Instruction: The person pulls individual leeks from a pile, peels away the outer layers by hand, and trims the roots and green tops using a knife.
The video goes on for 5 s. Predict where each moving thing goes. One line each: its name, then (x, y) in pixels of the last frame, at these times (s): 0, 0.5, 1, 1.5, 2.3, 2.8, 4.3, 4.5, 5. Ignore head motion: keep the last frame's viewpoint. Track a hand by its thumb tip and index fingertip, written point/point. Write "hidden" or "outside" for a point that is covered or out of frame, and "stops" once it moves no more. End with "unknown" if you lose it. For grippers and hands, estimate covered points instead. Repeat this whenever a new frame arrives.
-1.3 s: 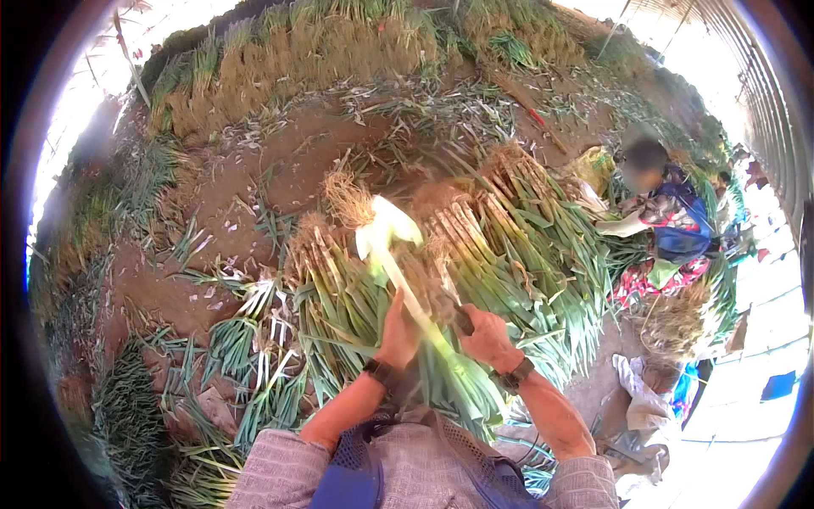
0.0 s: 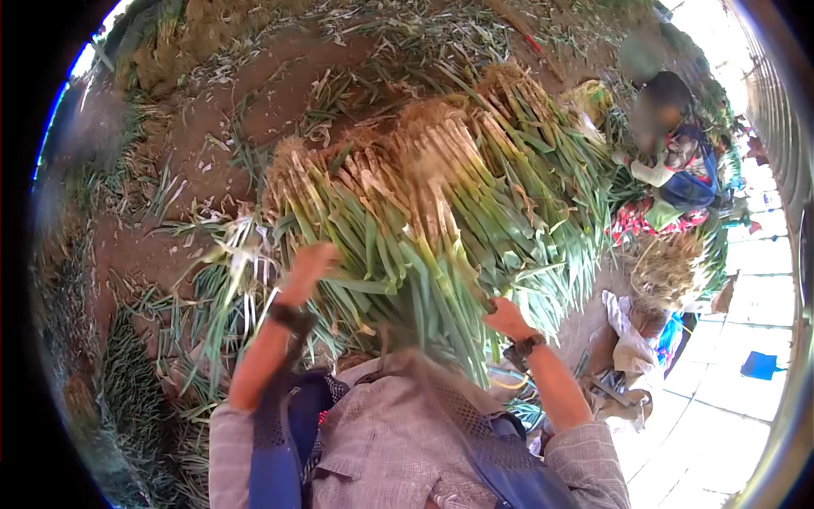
knife with dark handle: (477, 291) (485, 301) (489, 303) (498, 303) (475, 315) (468, 279) (478, 309) (479, 316) (463, 308)
leek with thick white stalk: (448, 239) (453, 243) (447, 249) (458, 248) (434, 283) (439, 286) (446, 268) (443, 267) (416, 261)
left hand: (329, 245)/(338, 246) (454, 247)/(448, 241) (457, 259)/(453, 267) (469, 239)/(460, 244) (428, 267)/(445, 281) (437, 275)/(454, 292) (451, 254)/(433, 247) (447, 234)/(433, 227) (445, 214)/(437, 218)
right hand: (483, 316)/(489, 304) (489, 331)/(493, 322) (494, 330)/(500, 327) (501, 323)/(505, 317) (481, 334)/(486, 326) (478, 298)/(481, 288) (487, 324)/(486, 319) (483, 328)/(481, 321) (464, 342)/(467, 330)

